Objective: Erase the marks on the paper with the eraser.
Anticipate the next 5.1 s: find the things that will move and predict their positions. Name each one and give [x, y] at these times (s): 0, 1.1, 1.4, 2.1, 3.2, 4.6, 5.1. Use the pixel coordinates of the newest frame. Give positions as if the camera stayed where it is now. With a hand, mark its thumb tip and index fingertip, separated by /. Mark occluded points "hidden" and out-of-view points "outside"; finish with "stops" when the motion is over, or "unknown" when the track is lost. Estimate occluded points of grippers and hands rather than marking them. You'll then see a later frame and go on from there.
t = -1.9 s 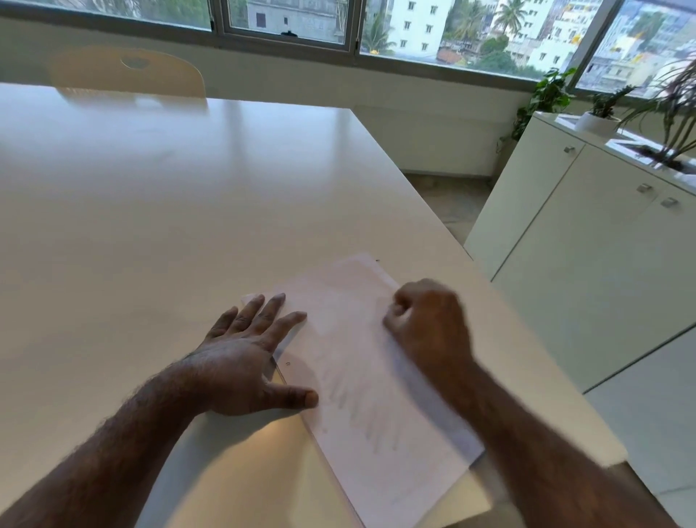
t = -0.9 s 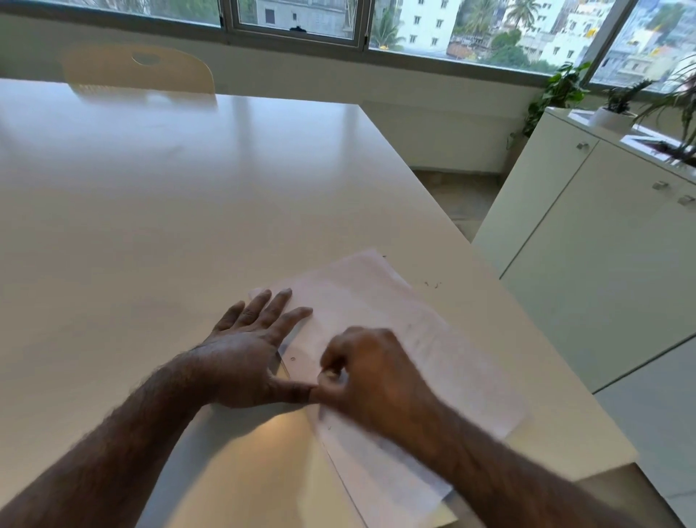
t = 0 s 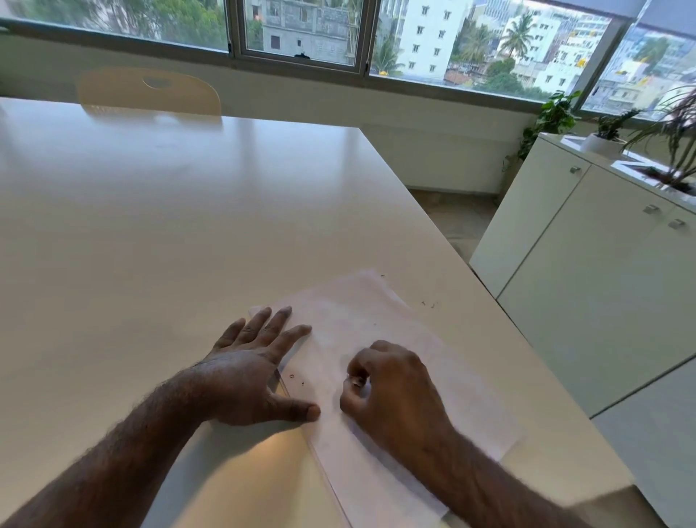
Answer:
small white eraser: [356, 382] hidden hidden hidden hidden hidden [343, 392]
left hand: [319, 415]/[310, 318] [321, 416]/[313, 320] [322, 414]/[312, 318] [323, 415]/[313, 320] [301, 449]/[299, 319] [321, 415]/[325, 343] [335, 426]/[322, 331]
right hand: [359, 382]/[361, 384] [404, 353]/[401, 352] [415, 357]/[413, 357] [421, 358]/[421, 358] [355, 338]/[344, 336] [452, 304]/[445, 302] [339, 394]/[335, 377]

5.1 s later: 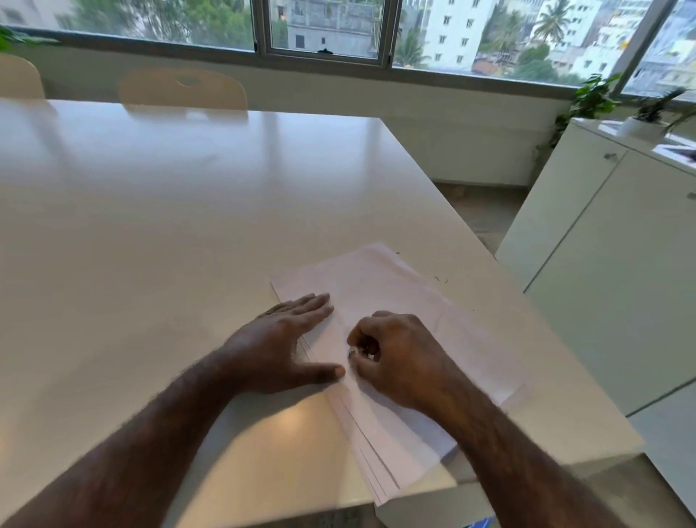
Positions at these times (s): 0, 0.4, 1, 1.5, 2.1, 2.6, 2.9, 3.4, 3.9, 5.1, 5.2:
small white eraser: [353, 349] [349, 354] [354, 365] [334, 341] [384, 380] [354, 357] [381, 383] [391, 332] [354, 370] [439, 310] [445, 306]
left hand: [345, 375]/[335, 298] [340, 368]/[332, 291] [342, 370]/[335, 293] [341, 374]/[334, 297] [342, 377]/[334, 296] [340, 376]/[333, 296] [340, 376]/[333, 297] [346, 371]/[351, 314] [357, 403]/[353, 314] [361, 401]/[350, 304] [362, 400]/[349, 302]
right hand: [349, 350]/[347, 337] [343, 355]/[338, 342] [353, 366]/[346, 357] [328, 346]/[323, 334] [379, 384]/[369, 370] [351, 359]/[344, 347] [375, 387]/[367, 373] [387, 337]/[382, 322] [350, 375]/[348, 361] [408, 330]/[407, 326] [444, 312]/[447, 307]

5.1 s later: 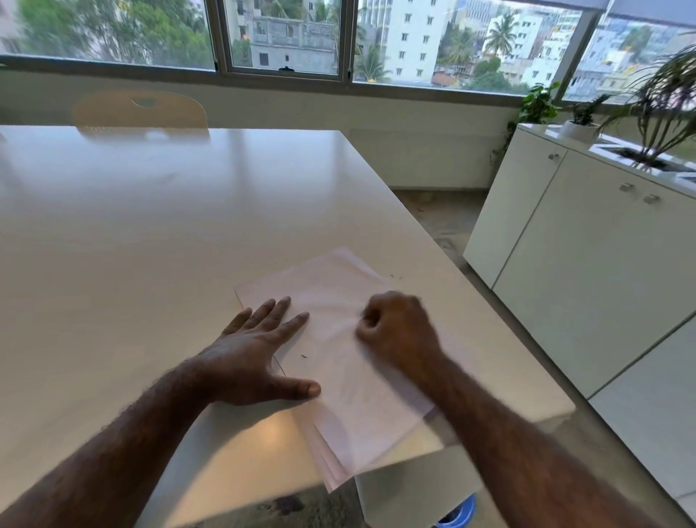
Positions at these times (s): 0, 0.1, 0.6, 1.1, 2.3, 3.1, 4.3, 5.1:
small white eraser: [392, 304] [397, 300] hidden hidden [424, 304] [394, 299] hidden hidden
stack of white paper sheets: [350, 357] [350, 357] [350, 357] [350, 357] [344, 356] [311, 342] [306, 340] [306, 340]
left hand: [317, 393]/[308, 305] [318, 392]/[307, 304] [317, 395]/[279, 288] [319, 395]/[282, 287] [308, 395]/[308, 318] [263, 416]/[281, 330] [280, 402]/[278, 312] [283, 403]/[275, 313]
right hand: [363, 326]/[363, 322] [396, 306]/[400, 301] [373, 289]/[368, 289] [412, 270]/[408, 268] [424, 300]/[425, 299] [395, 295]/[399, 293] [320, 328]/[323, 327] [339, 317]/[345, 315]

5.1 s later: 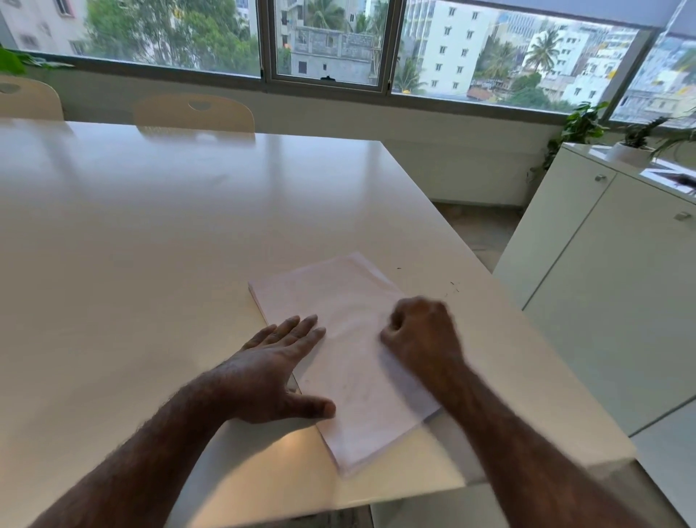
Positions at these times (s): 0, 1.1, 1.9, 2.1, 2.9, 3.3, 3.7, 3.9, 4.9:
small white eraser: hidden hidden hidden [317, 357] [406, 280] hidden hidden hidden hidden
left hand: [334, 411]/[325, 319] [335, 410]/[325, 318] [338, 409]/[313, 302] [335, 414]/[297, 292] [335, 410]/[326, 316] [334, 409]/[331, 322] stops
right hand: [388, 329]/[393, 328] [359, 346]/[363, 346] [375, 314]/[375, 317] [315, 359]/[304, 368] [401, 283]/[394, 288] [402, 332]/[401, 331] [397, 329]/[400, 330] [375, 349]/[375, 351] [385, 358]/[387, 358]

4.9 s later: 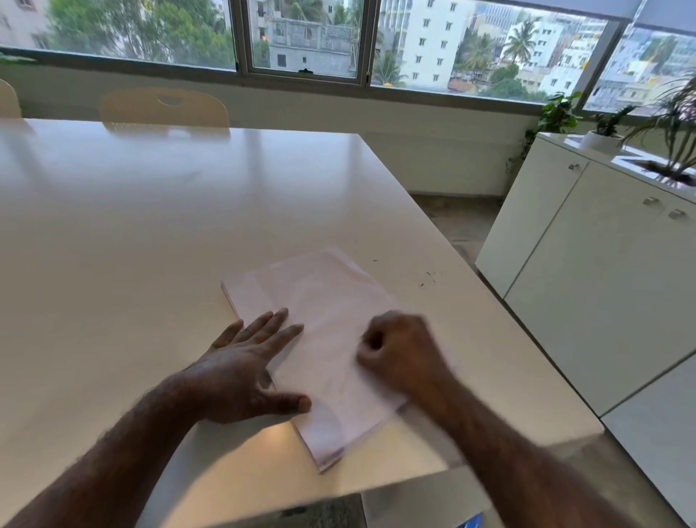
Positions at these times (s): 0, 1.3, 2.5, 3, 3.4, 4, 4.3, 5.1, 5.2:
small white eraser: hidden hidden [342, 315] [382, 314] [392, 327] [370, 351] [358, 371] [331, 393] [350, 364]
left hand: [307, 404]/[303, 318] [308, 405]/[301, 318] [306, 383]/[303, 319] [302, 337]/[306, 319] [341, 329]/[323, 301] [350, 335]/[340, 294] stops
right hand: [358, 352]/[361, 352] [329, 377]/[332, 382] [348, 308]/[340, 313] [385, 318]/[381, 308] [391, 331]/[388, 318] [359, 363]/[354, 354] [356, 377]/[354, 368] [332, 391]/[332, 383] [339, 372]/[339, 365]

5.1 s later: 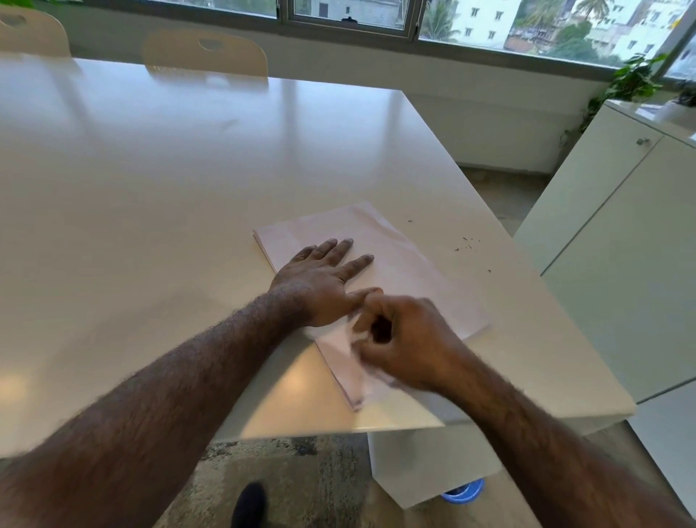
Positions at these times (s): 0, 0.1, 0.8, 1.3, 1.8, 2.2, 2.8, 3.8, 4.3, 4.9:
small white eraser: [357, 340] [378, 315] [365, 305] [421, 300] [399, 310] [397, 324] [396, 331] [387, 349] [373, 372] [391, 365]
left hand: [378, 289]/[371, 249] [379, 289]/[374, 248] [375, 289]/[371, 249] [381, 289]/[372, 249] [380, 292]/[372, 250] [380, 292]/[371, 249] [371, 287]/[360, 250] [354, 395]/[362, 289] stops
right hand: [358, 338]/[359, 330] [366, 321]/[367, 315] [359, 310]/[360, 308] [422, 296]/[428, 297] [403, 311]/[409, 310] [401, 328]/[407, 324] [387, 331]/[395, 329] [383, 349]/[391, 342] [374, 375]/[380, 366] [390, 369]/[398, 366]

